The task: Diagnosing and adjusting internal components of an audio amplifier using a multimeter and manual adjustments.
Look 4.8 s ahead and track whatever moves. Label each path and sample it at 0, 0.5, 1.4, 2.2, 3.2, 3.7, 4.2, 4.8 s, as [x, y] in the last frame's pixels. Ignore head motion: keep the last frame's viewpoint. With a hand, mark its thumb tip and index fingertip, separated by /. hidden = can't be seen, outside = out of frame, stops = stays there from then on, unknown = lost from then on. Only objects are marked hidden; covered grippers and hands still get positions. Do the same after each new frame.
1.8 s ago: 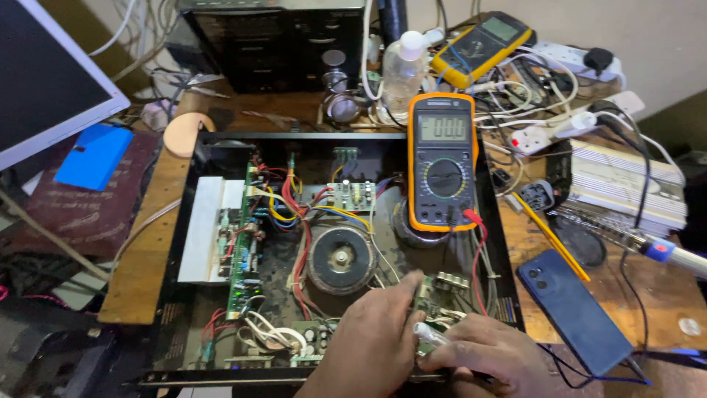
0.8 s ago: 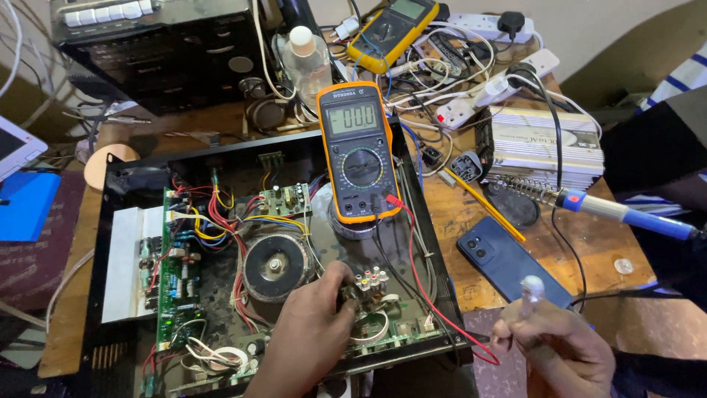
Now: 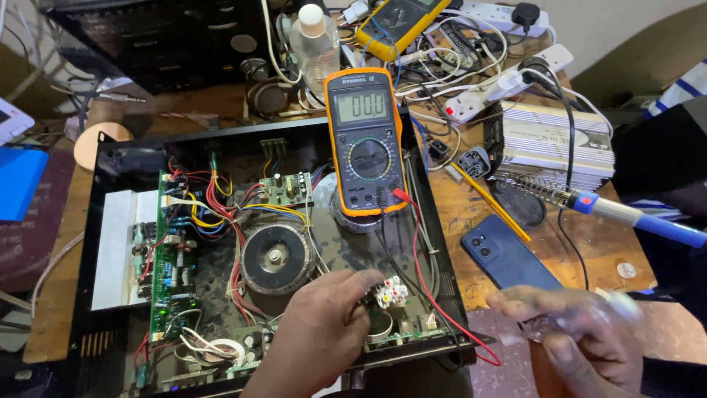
small circuit board with RCA jacks: [388, 293] [373, 294] [374, 290] [408, 307] [393, 286] stops
clear-handled tester screwdriver: [563, 321] [424, 272] [423, 269] [450, 279] [441, 314] stops
left hand: [354, 316]/[384, 279] [341, 313]/[350, 299] [345, 312]/[353, 292] [372, 307]/[394, 300] [314, 328]/[329, 316] [319, 328]/[329, 330] [347, 304]/[336, 311] [353, 301]/[335, 315]
right hand: [558, 343]/[523, 309] [417, 287]/[414, 259] [414, 284]/[412, 259] [428, 286]/[456, 262] [424, 293]/[401, 268] stops

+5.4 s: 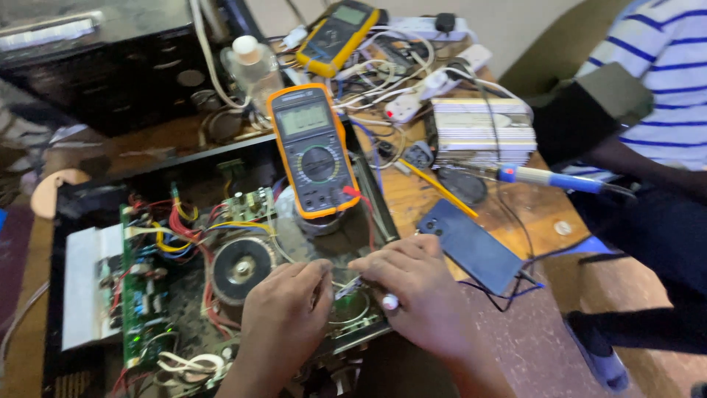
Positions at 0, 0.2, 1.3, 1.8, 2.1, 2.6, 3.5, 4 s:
small circuit board with RCA jacks: [348, 289] [354, 288] [340, 292] [345, 292] [347, 290] [348, 288] [356, 292] [345, 265]
clear-handled tester screwdriver: [388, 300] [394, 306] [461, 356] [478, 331] [465, 325] [464, 313] [449, 318] [448, 273]
left hand: [330, 278]/[328, 278] [362, 295]/[362, 264] [327, 316]/[338, 292] [340, 309]/[346, 294] [339, 307]/[349, 285] [334, 309]/[349, 280] [341, 306]/[353, 282] [315, 292]/[329, 269]
right hand: [378, 290]/[351, 272] [389, 297]/[353, 270] [454, 363]/[421, 323] [456, 316]/[431, 307] [442, 313]/[421, 306] [438, 299]/[421, 291] [425, 289]/[413, 281] [427, 248]/[415, 244]

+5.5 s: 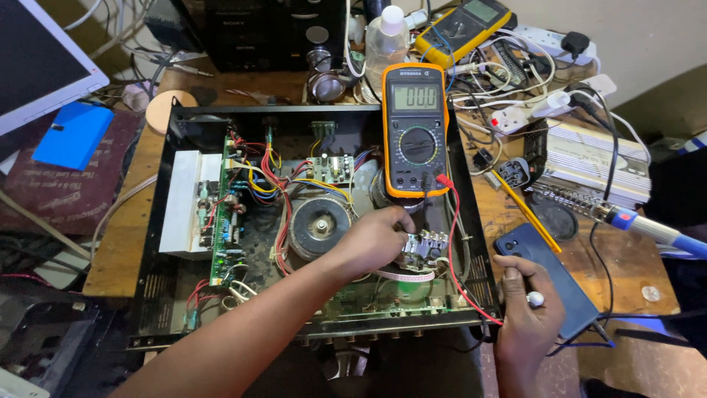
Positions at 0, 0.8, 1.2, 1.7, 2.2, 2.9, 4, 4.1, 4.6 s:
left hand: [397, 237]/[412, 236] [398, 247]/[403, 242] [398, 256]/[403, 237] [407, 247]/[425, 238] [415, 248]/[408, 248] [398, 253]/[421, 233] [406, 260]/[395, 255] [407, 261]/[399, 251] [415, 257]/[435, 239]

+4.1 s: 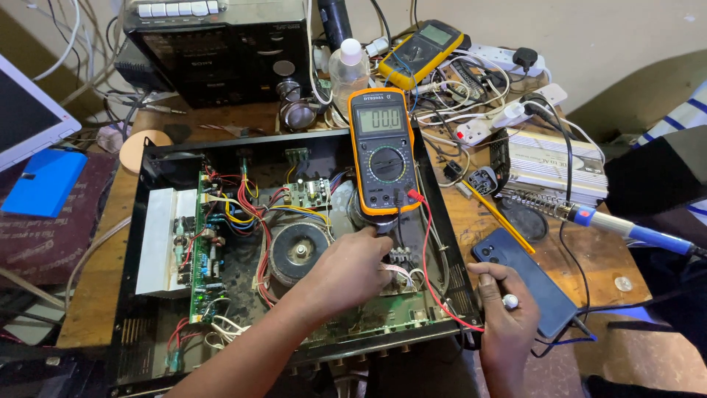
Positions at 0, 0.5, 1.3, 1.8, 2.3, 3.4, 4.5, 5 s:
clear-handled tester screwdriver: [509, 300] [507, 300] [508, 298] [508, 299] [507, 300] [465, 173] [454, 241] [462, 233]
left hand: [384, 274]/[376, 265] [392, 270]/[409, 250] [384, 268]/[397, 248] [381, 273]/[394, 255] [390, 276]/[401, 256] [404, 286]/[418, 245] [408, 279]/[423, 248] [409, 279]/[423, 249]
right hand: [487, 274]/[471, 270] [483, 274]/[468, 271] [483, 270]/[471, 268] [485, 272]/[472, 268] [485, 277]/[468, 276] [465, 174]/[465, 163] [465, 252]/[443, 232] [473, 248]/[460, 222]

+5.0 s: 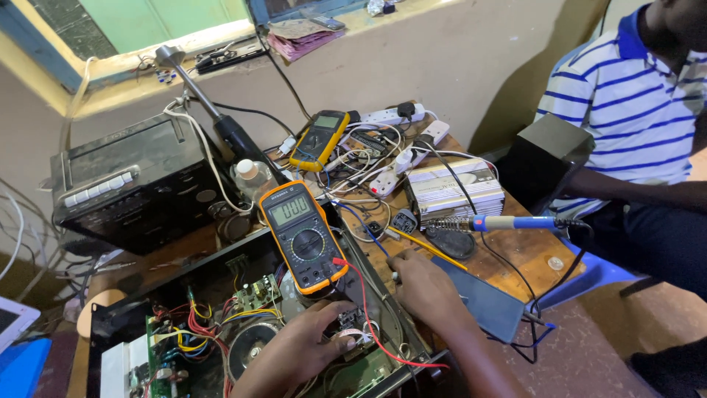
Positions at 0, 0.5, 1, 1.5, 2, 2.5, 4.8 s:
orange digital multimeter with leads: [304, 237] [304, 237] [304, 237] [304, 237] [305, 237] [310, 248] [284, 276]
clear-handled tester screwdriver: [395, 276] [407, 266] [385, 276] [384, 268] [333, 256] hidden hidden
left hand: [351, 341]/[359, 307] [353, 341]/[358, 309] [354, 341]/[360, 309] [355, 341]/[359, 306] [349, 328]/[345, 319] [298, 298]/[310, 289] [255, 285]/[270, 282]
right hand: [409, 287]/[392, 267] [411, 276]/[399, 257] [401, 284]/[377, 270] [401, 272]/[390, 264] [310, 266]/[315, 218] [316, 262]/[321, 232] [483, 239]/[462, 214]

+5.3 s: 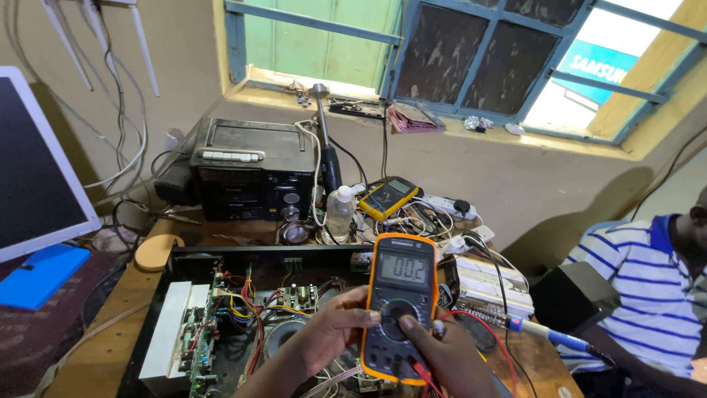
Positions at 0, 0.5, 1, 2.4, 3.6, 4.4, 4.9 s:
orange digital multimeter with leads: [401, 308] [518, 87] [400, 177] [398, 207] stops
open black audio amplifier: [287, 334] [287, 334] [287, 334] [287, 334] [288, 344] [269, 309] [277, 297]
clear-handled tester screwdriver: [439, 327] [523, 134] hidden outside outside [522, 339] [520, 322]
left hand: [378, 317]/[393, 299] [353, 312]/[362, 312] [357, 317]/[366, 319] [361, 314]/[370, 321] outside [19, 269]/[18, 316] [38, 246]/[24, 304]
right hand: [404, 317]/[402, 327] [493, 117]/[498, 113] [398, 183]/[404, 181] outside/[444, 380] outside [488, 319]/[484, 341] [487, 302]/[498, 341]

